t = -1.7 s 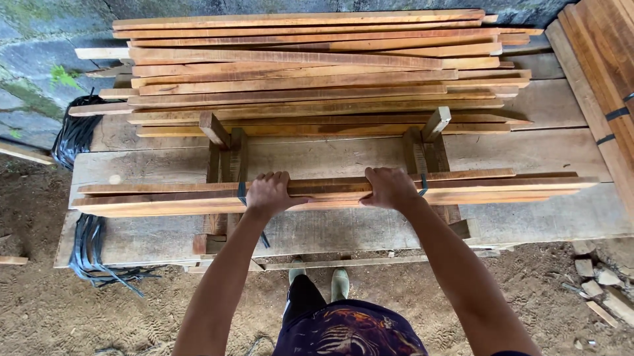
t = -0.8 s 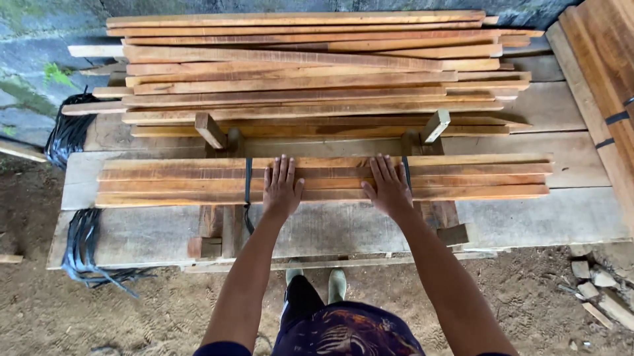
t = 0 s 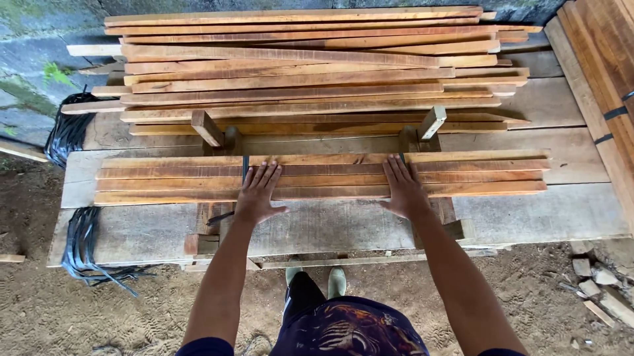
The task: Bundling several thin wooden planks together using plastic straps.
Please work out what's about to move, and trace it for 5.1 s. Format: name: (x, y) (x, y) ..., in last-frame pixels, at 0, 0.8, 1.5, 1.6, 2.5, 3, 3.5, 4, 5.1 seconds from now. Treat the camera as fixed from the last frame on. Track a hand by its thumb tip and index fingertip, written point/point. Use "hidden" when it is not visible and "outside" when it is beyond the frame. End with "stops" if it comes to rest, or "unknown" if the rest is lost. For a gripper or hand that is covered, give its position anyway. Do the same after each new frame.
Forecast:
strapped bundle of thin wooden planks: (325, 177) (324, 176) (316, 155) (316, 154) (307, 156) (312, 157) (320, 157) stops
left hand: (288, 211)/(281, 167) (264, 196)/(281, 162) (257, 165)/(267, 141) (257, 165)/(266, 141) (295, 170)/(296, 141) (299, 169)/(300, 142) (330, 169)/(332, 142) (331, 170)/(333, 148) (391, 170)/(393, 143)
right hand: (381, 203)/(383, 160) (393, 189)/(382, 158) (394, 162)/(390, 134) (394, 162)/(391, 135) (334, 167)/(332, 143) (333, 167)/(334, 145) (358, 165)/(350, 138) (420, 171)/(411, 138) (469, 164)/(464, 141)

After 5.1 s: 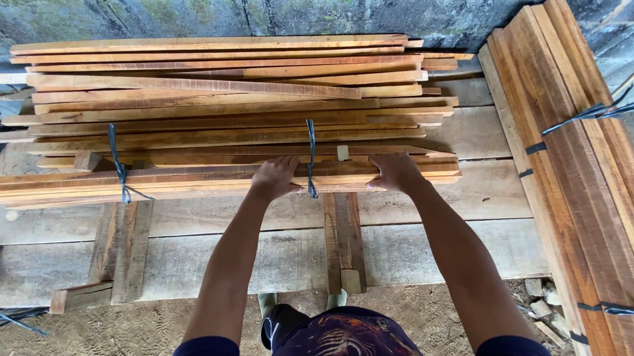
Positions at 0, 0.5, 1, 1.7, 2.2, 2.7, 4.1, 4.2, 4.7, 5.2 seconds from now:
strapped bundle of thin wooden planks: (216, 181) (213, 182) (214, 181) (232, 184) (232, 182) (227, 182) (225, 184) (224, 186) (222, 186) (210, 184)
left hand: (296, 191)/(295, 164) (293, 192)/(293, 163) (256, 193)/(260, 163) (189, 198)/(183, 173) (190, 198)/(182, 172) (187, 199)/(182, 173) (91, 206)/(88, 178) (90, 205)/(88, 179) (86, 203)/(88, 176) (51, 204)/(32, 180)
right hand: (373, 184)/(370, 161) (343, 191)/(353, 142) (285, 203)/(282, 152) (258, 194)/(259, 167) (256, 193)/(263, 170) (242, 190)/(246, 164) (139, 204)/(156, 176) (141, 204)/(157, 177) (141, 200)/(150, 175) (144, 199)/(152, 172)

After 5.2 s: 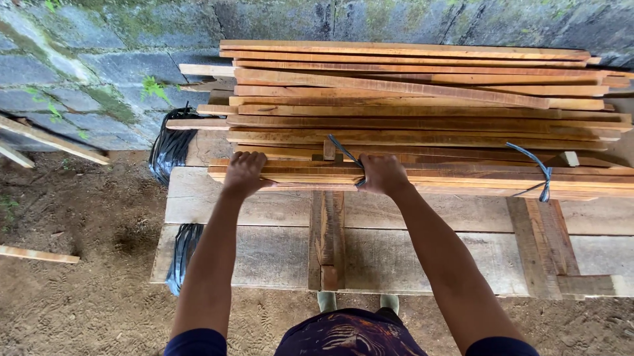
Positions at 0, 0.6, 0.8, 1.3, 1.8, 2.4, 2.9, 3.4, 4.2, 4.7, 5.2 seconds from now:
strapped bundle of thin wooden planks: (444, 179) (437, 181) (437, 185) (436, 185) (430, 180) (432, 178) (431, 195) (435, 210) (439, 204) stops
left hand: (269, 185)/(262, 161) (301, 186)/(300, 151) (325, 192)/(313, 151) (403, 185)/(408, 154) (390, 192)/(391, 162) (395, 190)/(389, 166) (392, 208)/(388, 185) (391, 218)/(385, 195) (406, 197)/(393, 176) (427, 196)/(425, 176) (394, 201)/(384, 179)
right hand: (360, 188)/(366, 163) (361, 184)/(360, 158) (376, 194)/(375, 165) (466, 197)/(474, 170) (478, 195)/(487, 170) (478, 192)/(485, 170) (480, 207)/(480, 183) (489, 223)/(485, 196) (471, 198)/(480, 176) (435, 197)/(433, 178) (483, 201)/(492, 177)

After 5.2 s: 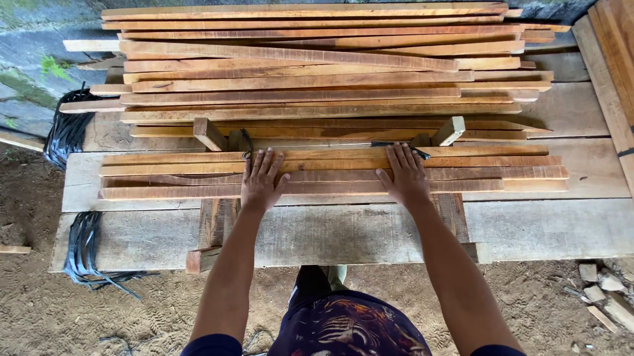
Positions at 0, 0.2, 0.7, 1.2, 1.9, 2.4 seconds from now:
left hand: (289, 176)/(282, 154) (287, 176)/(282, 155) (287, 179)/(286, 168) (305, 185)/(314, 201) (295, 187)/(297, 191) (288, 185)/(297, 187)
right hand: (378, 171)/(389, 146) (377, 172)/(388, 147) (376, 172)/(388, 152) (349, 167)/(357, 145) (343, 168)/(367, 166) (349, 153)/(387, 164)

